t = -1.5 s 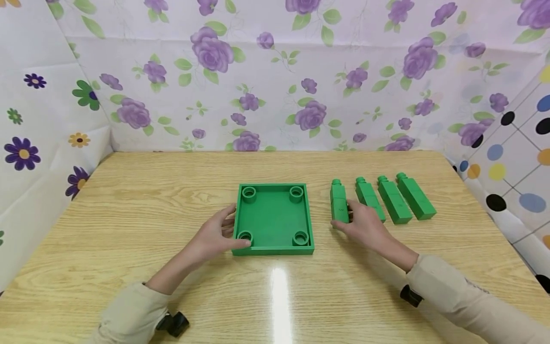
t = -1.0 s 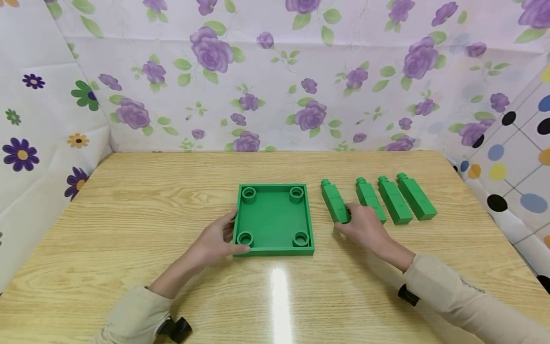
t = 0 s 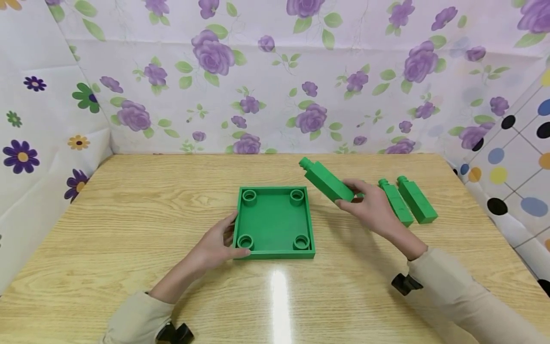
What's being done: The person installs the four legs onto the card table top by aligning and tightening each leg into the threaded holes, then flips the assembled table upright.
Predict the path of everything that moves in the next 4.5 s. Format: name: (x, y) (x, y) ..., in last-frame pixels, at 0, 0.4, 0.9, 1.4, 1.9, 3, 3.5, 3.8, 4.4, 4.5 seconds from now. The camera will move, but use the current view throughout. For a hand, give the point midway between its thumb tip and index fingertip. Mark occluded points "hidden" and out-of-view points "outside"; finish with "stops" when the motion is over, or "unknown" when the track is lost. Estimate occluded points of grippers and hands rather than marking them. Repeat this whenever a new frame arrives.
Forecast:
green table leg: (327, 181) (313, 177) (298, 164) (285, 165) (269, 165) (246, 178) stops
right hand: (335, 191) (327, 178) (312, 161) (293, 151) (266, 149) (235, 166) (239, 165) (240, 168) stops

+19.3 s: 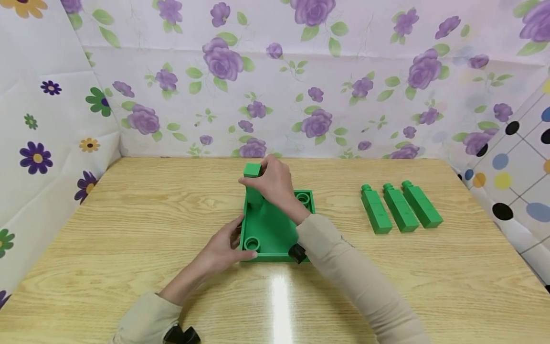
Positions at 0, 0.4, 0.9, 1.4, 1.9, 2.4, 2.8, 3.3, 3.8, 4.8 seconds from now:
green table leg: (376, 209) (376, 209) (376, 209) (376, 209) (376, 209) (376, 208) (372, 209) (367, 201) (362, 192) (346, 181)
right hand: (249, 177) (252, 178) (303, 178) (355, 193) (375, 209) (374, 218) (372, 221) (370, 209) (372, 196) (361, 173)

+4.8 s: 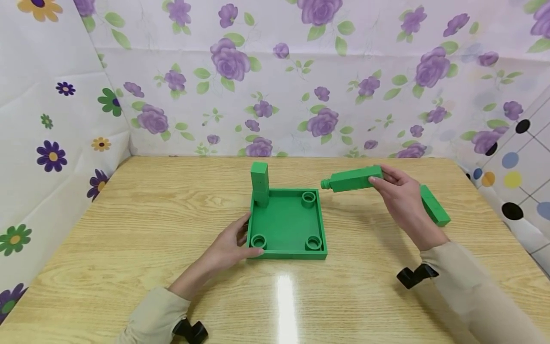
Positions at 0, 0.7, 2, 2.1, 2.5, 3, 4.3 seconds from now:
green table leg: (352, 179) (331, 171) (310, 181) stops
right hand: (367, 171) (334, 155) (306, 167) (306, 168) (306, 170) stops

